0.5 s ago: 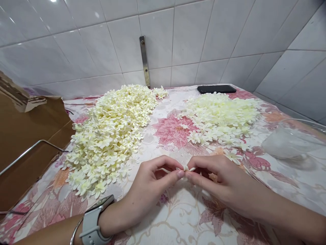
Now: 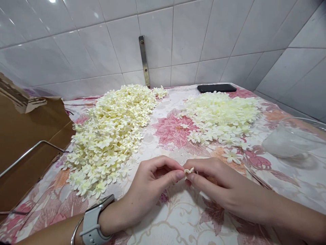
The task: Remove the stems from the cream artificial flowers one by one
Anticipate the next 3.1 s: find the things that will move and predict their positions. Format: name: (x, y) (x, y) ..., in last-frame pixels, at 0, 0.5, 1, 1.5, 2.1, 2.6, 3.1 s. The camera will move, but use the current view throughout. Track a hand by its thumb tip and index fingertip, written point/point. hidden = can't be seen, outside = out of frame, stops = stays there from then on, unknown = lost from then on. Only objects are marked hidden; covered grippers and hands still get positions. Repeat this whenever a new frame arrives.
cream artificial flower: (188, 171) (190, 170) (181, 165) (184, 172) (175, 162) hidden hidden
left hand: (186, 172)/(186, 176) (192, 180)/(188, 177) (183, 165)/(178, 166) (186, 169)/(183, 172) (179, 159)/(176, 165) (184, 172)/(186, 179) (208, 243)/(203, 238)
right hand: (186, 173)/(195, 191) (184, 184)/(213, 196) (190, 157)/(190, 157) (183, 169)/(206, 189) (202, 138)/(212, 149) (214, 122)/(212, 122) (175, 127)/(167, 128)

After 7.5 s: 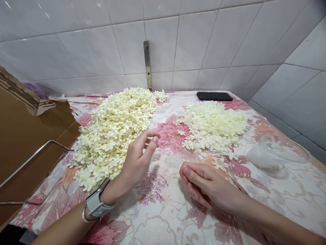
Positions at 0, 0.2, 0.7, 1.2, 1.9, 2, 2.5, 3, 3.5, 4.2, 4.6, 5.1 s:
cream artificial flower: hidden (186, 174) (191, 160) (189, 163) (186, 167) (187, 168) (187, 168) (186, 164) (189, 159) (187, 167) (183, 162) hidden
left hand: (157, 136)/(162, 138) (157, 137)/(162, 139) (159, 137)/(163, 140) (180, 168)/(186, 167) (180, 167)/(187, 167) (181, 167)/(189, 166) (163, 149)/(169, 145) (168, 150)/(173, 149) (164, 146)/(171, 146) (163, 145)/(170, 146) (170, 152)/(175, 155) (166, 147)/(171, 150)
right hand: (179, 166)/(187, 186) (182, 164)/(176, 176) (181, 162)/(187, 176) (180, 167)/(179, 182) (183, 165)/(186, 175) (184, 166)/(182, 168) (184, 164)/(179, 173) (184, 161)/(177, 166) (187, 156)/(183, 167) (182, 166)/(180, 175) (185, 163)/(172, 160) (187, 170)/(181, 175)

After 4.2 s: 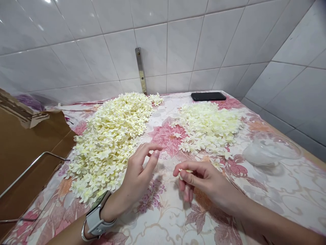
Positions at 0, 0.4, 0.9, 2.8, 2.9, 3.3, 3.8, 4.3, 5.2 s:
cream artificial flower: (181, 172) (178, 166) hidden (181, 168) (182, 165) (177, 167) (173, 165) (176, 171) (177, 169)
left hand: (157, 151)/(164, 151) (164, 157)/(169, 160) (160, 152)/(165, 156) unknown
right hand: (176, 171)/(175, 180) (180, 167)/(167, 165) (181, 175)/(177, 180) (180, 174)/(169, 164) (182, 170)/(169, 158) (179, 172)/(181, 171) (187, 156)/(195, 169) (178, 172)/(186, 180) (179, 170)/(188, 186)

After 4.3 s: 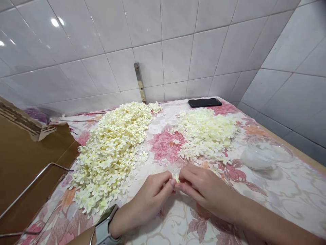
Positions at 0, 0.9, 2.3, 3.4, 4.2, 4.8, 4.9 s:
left hand: (175, 177)/(169, 194) (177, 179)/(172, 195) (175, 180)/(169, 194) (176, 181)/(174, 194) (169, 176)/(167, 191) (177, 184)/(181, 192) (177, 183)/(180, 192)
right hand: (178, 179)/(186, 187) (178, 177)/(188, 192) (179, 178)/(184, 190) (180, 177)/(188, 192) (188, 163)/(198, 175) (179, 179)/(194, 196) (179, 178)/(193, 195)

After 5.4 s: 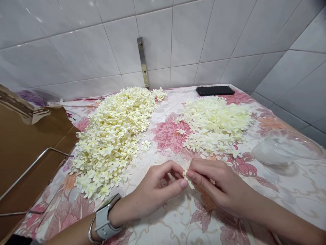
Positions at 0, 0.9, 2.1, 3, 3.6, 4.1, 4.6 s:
cream artificial flower: (187, 176) (183, 169) (181, 169) (185, 176) (181, 175) (182, 169) (181, 173)
left hand: (188, 179)/(188, 183) (179, 165)/(176, 175) (184, 173)/(183, 182) (184, 172)/(183, 188) (182, 169)/(185, 185) (187, 175)/(186, 188) (183, 168)/(186, 183)
right hand: (187, 171)/(203, 190) (189, 167)/(196, 185) (189, 170)/(182, 176) (185, 171)/(199, 190) (190, 166)/(209, 185) (193, 173)/(185, 179) (190, 171)/(185, 176)

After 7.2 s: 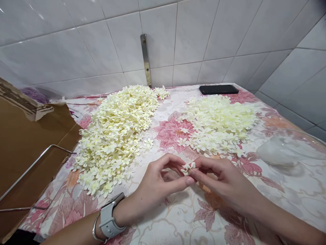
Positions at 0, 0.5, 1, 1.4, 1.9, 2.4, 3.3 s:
cream artificial flower: (188, 168) (179, 160) (188, 166) (189, 172) (191, 176) (193, 187) (185, 168)
left hand: (193, 177)/(187, 171) (184, 160)/(179, 164) (191, 170)/(186, 172) (190, 169)/(185, 175) (181, 158)/(175, 168) (194, 184)/(190, 183) (190, 173)/(184, 169)
right hand: (191, 169)/(197, 183) (204, 147)/(208, 153) (188, 170)/(206, 189) (186, 175)/(202, 193) (192, 178)/(202, 196) (189, 195)/(204, 209) (185, 167)/(195, 184)

